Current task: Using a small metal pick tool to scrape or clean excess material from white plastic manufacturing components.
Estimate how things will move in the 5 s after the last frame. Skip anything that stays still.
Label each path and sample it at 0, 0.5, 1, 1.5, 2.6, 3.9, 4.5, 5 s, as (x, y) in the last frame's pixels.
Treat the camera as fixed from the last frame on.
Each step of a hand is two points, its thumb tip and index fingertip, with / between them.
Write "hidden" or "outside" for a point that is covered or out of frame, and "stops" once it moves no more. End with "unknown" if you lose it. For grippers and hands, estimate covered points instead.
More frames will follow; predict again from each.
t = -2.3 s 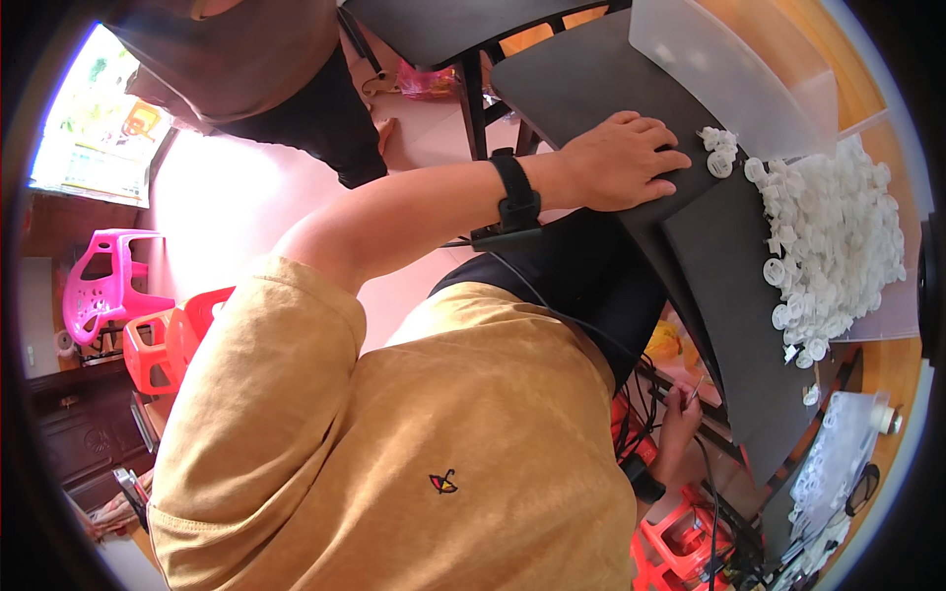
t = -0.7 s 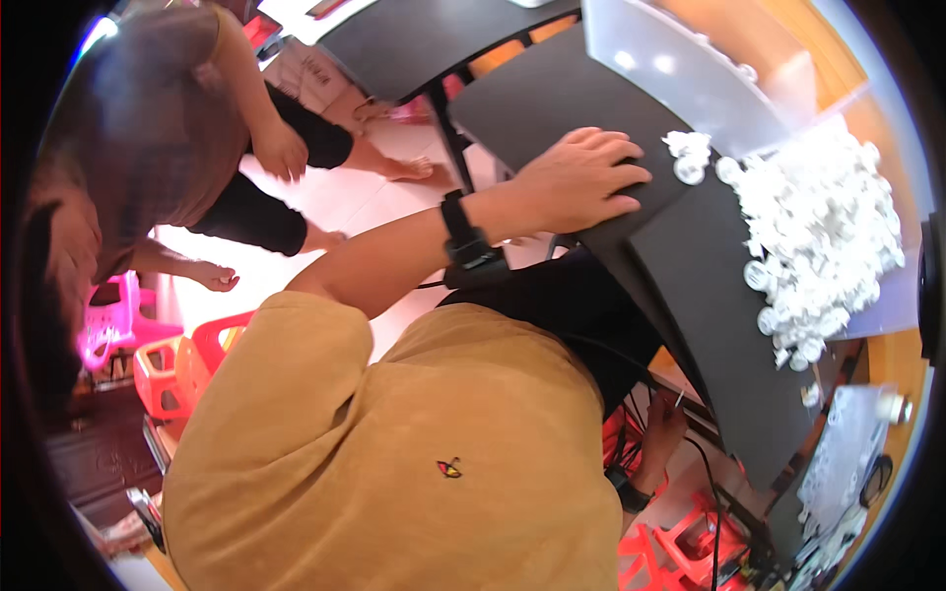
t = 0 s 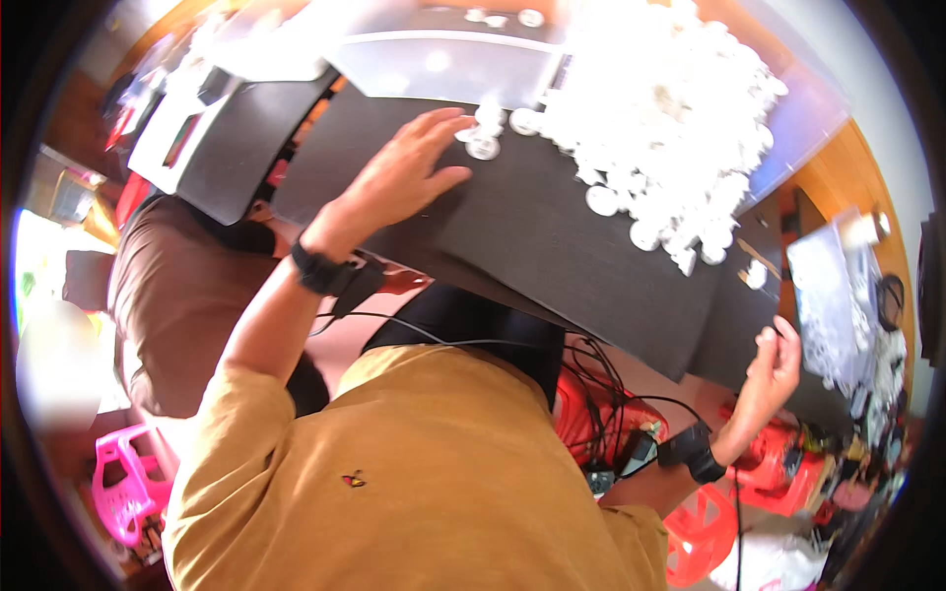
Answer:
thin metal pick tool: (710, 319) (808, 270) (778, 256) (752, 275) (778, 267) (770, 251) (881, 335) hidden
clear plastic bin: (451, 44) (451, 44) (451, 44) (451, 44) (451, 44) (451, 44) (451, 44) (462, 22)
round white plastic component: (482, 146) (492, 143) (499, 122) (497, 125) hidden (481, 133) (459, 86) (392, 66)
left hand: (461, 171)/(470, 120) (495, 151)/(510, 114) (488, 139)/(499, 120) (494, 137)/(496, 118) (551, 183)/(555, 149) (485, 144)/(492, 129) (458, 99)/(474, 76) (367, 56)/(368, 37)
right hand: (767, 326)/(773, 315) (778, 250)/(779, 233) (758, 253)/(759, 244) (734, 271)/(734, 266) (758, 262)/(767, 265) (746, 256)/(750, 254) (869, 297)/(866, 277) (750, 190)/(748, 184)

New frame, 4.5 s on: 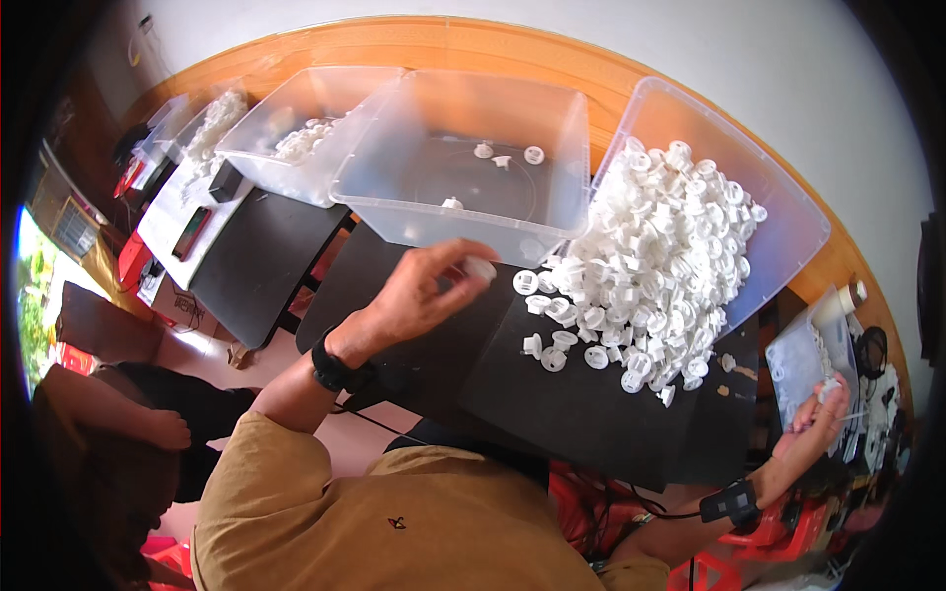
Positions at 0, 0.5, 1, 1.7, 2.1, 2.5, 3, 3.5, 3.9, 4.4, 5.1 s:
thin metal pick tool: (848, 417) hidden hidden hidden hidden hidden hidden (685, 293) (689, 299) (711, 306) (715, 306)
clear plastic bin: (466, 163) (473, 167) (479, 167) (453, 193) (445, 211) (456, 198) stops
round white plastic component: (477, 269) (413, 232) (364, 204) (333, 246) (319, 261) (335, 241) (536, 362) (650, 287) (647, 298) (663, 284) (658, 288)
left hand: (475, 277)/(489, 252) (386, 209)/(385, 186) (390, 193)/(389, 179) (363, 242)/(352, 227) (350, 257)/(342, 248) (365, 237)/(359, 221) (556, 400)/(558, 369) (656, 292)/(664, 262) (639, 308)/(659, 263) (652, 298)/(657, 281) (649, 301)/(655, 285)
right hand: (836, 389)/(834, 371) (726, 323)/(725, 316) (699, 339)/(699, 330) (644, 357)/(647, 347) (644, 348)/(649, 337) (649, 351)/(654, 336) (673, 309)/(677, 295) (669, 283)/(667, 266) (656, 291)/(652, 281) (671, 290)/(675, 298) (670, 293)/(670, 290)

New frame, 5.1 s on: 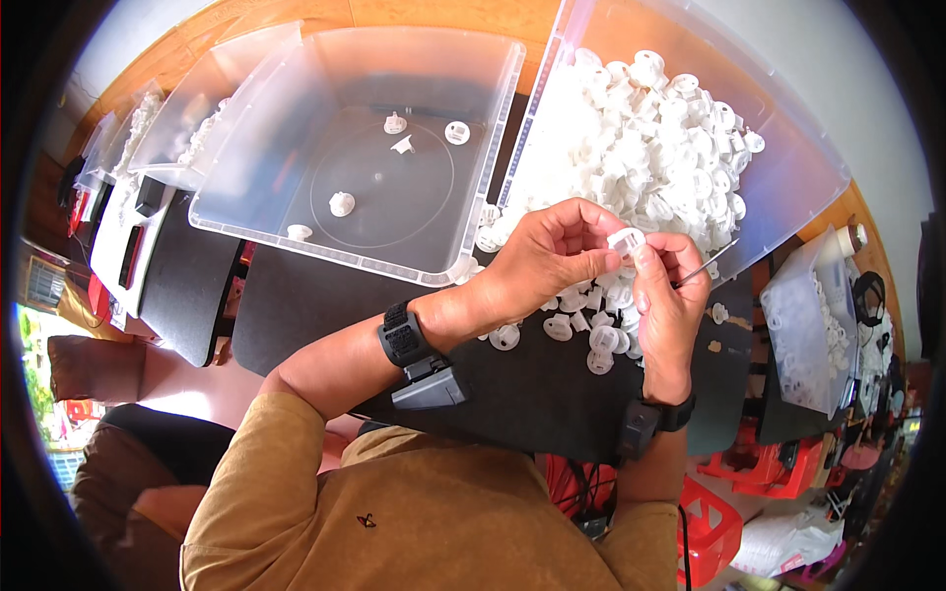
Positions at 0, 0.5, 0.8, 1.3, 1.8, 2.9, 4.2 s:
thin metal pick tool: (704, 264) (709, 271) (703, 283) (699, 285) (698, 276) hidden (634, 233)
round white plastic component: (627, 242) (631, 245) (626, 241) (627, 247) (627, 257) (626, 244) (610, 206)
left hand: (615, 262)/(622, 239) (617, 259)/(623, 239) (613, 256)/(623, 227) (617, 264)/(623, 236) (615, 271)/(623, 248) (620, 265)/(630, 231) (608, 231)/(611, 194)
right hand: (643, 247)/(643, 243) (646, 249)/(646, 245) (639, 255)/(642, 243) (637, 261)/(644, 248) (637, 264)/(643, 252) (655, 247)/(647, 234) (643, 262)/(637, 221)

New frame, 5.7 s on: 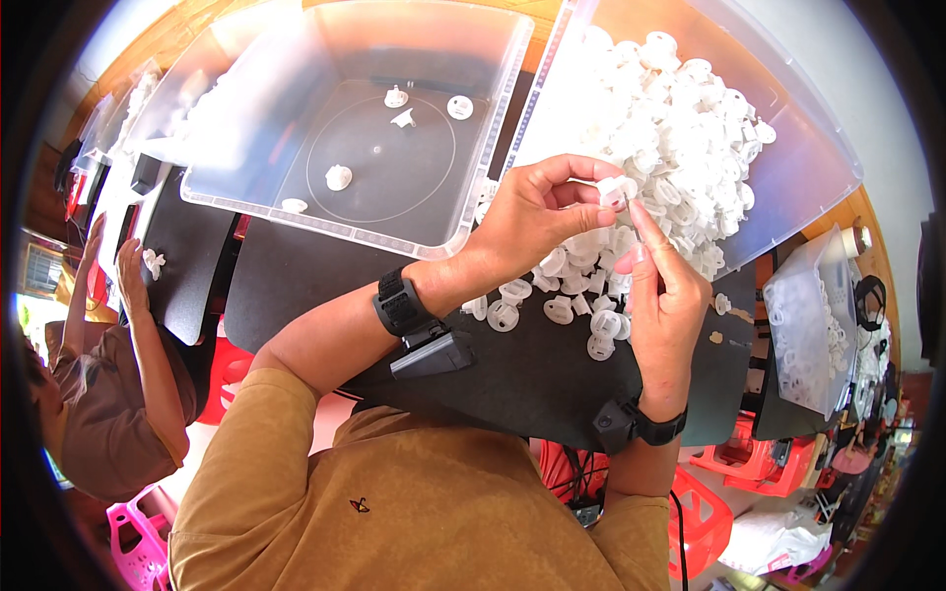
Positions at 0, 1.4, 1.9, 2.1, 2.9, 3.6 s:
thin metal pick tool: (637, 226) (685, 221) (668, 218) (661, 223) (639, 211) (634, 217)
round white plastic component: (616, 192) (637, 235) (627, 194) stops
left hand: (611, 217)/(617, 181) (626, 249)/(645, 215) (616, 210)/(624, 171) (614, 208)/(622, 165) (619, 216)/(616, 175) (620, 216)/(617, 178)
right hand: (644, 256)/(637, 203) (654, 240)/(648, 225) (667, 241)/(663, 199) (663, 242)/(669, 193) (648, 247)/(647, 205) (634, 247)/(635, 209)

